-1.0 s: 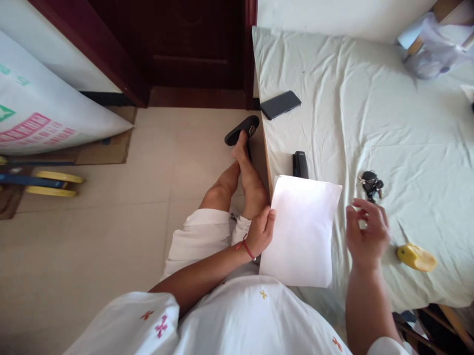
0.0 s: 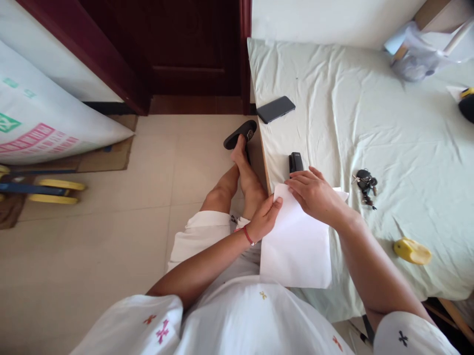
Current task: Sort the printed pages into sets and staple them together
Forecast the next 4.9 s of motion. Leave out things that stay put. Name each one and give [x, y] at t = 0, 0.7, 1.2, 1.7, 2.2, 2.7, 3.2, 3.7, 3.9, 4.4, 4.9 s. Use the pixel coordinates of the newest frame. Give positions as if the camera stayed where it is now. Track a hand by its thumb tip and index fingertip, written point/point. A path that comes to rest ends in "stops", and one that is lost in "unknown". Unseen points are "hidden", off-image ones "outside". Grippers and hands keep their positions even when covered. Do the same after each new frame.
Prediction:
stack of white printed pages: [298, 239] [298, 238] [303, 231] [303, 233] [313, 235] [319, 230] [321, 228] [321, 228] [322, 229] [324, 236] [317, 219]
left hand: [284, 196]/[292, 198] [283, 196]/[284, 211] [279, 190]/[287, 195] [286, 181]/[290, 184] [280, 185]/[285, 188] [287, 180]/[289, 183] [286, 174]/[290, 178] [285, 173]/[301, 176] [287, 173]/[301, 178] [281, 175]/[298, 169] [274, 162]/[283, 168]
right hand: [292, 188]/[283, 187] [307, 189]/[302, 193] [332, 201]/[326, 201] [328, 204]/[325, 209] [334, 204]/[334, 211] unknown

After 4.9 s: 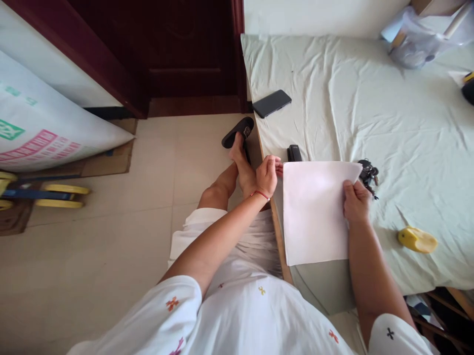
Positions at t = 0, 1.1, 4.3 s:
stack of white printed pages: [318, 211] [313, 206] [318, 189]
left hand: [271, 155]/[281, 161] [277, 171]/[277, 165] [286, 176]/[277, 175]
right hand: [346, 182]/[340, 187] [332, 184]/[333, 189] [342, 180]/[342, 176]

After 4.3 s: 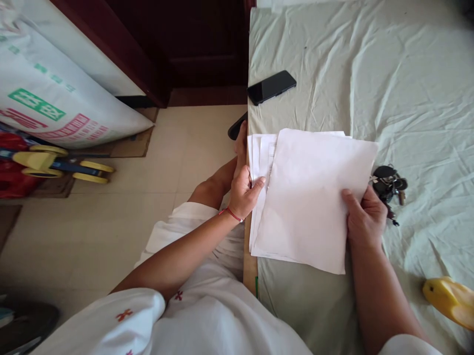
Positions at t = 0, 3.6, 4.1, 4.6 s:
stack of white printed pages: [307, 199] [296, 198] [294, 199] [309, 202]
right hand: [344, 192]/[347, 186] [403, 195]/[394, 198] [399, 196]/[392, 196] [344, 190]/[345, 189]

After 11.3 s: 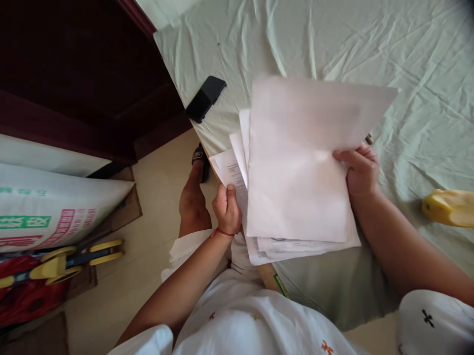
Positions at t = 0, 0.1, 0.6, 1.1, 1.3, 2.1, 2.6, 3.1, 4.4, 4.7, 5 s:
stack of white printed pages: [300, 170] [298, 183] [296, 182] [293, 180] [289, 185] [295, 182] [290, 184] [284, 188] [282, 188] stops
left hand: [232, 185]/[237, 192] [232, 185]/[237, 193] [231, 185]/[233, 197] [228, 186]/[231, 201] [233, 186]/[236, 196] [231, 185]/[236, 193] [230, 186]/[235, 197] [233, 186]/[235, 197] [231, 188]/[234, 199] [230, 188]/[236, 195] [228, 188]/[231, 200]

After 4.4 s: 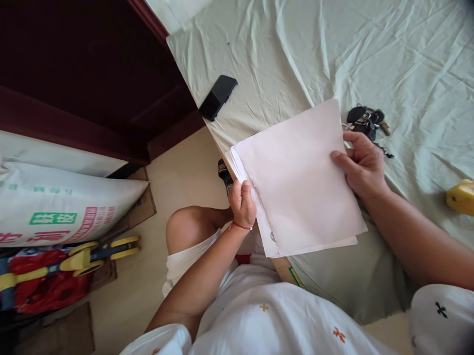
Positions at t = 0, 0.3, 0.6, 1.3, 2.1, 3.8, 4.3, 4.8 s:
stack of white printed pages: [296, 180] [297, 182] [294, 183] [294, 189] [295, 188] [292, 189] [289, 188] [290, 194]
left hand: [245, 181]/[247, 193] [244, 181]/[249, 189] [243, 181]/[245, 194] [248, 181]/[247, 191] [242, 181]/[245, 193] [244, 182]/[247, 192] [244, 180]/[246, 192] [242, 177]/[249, 174]

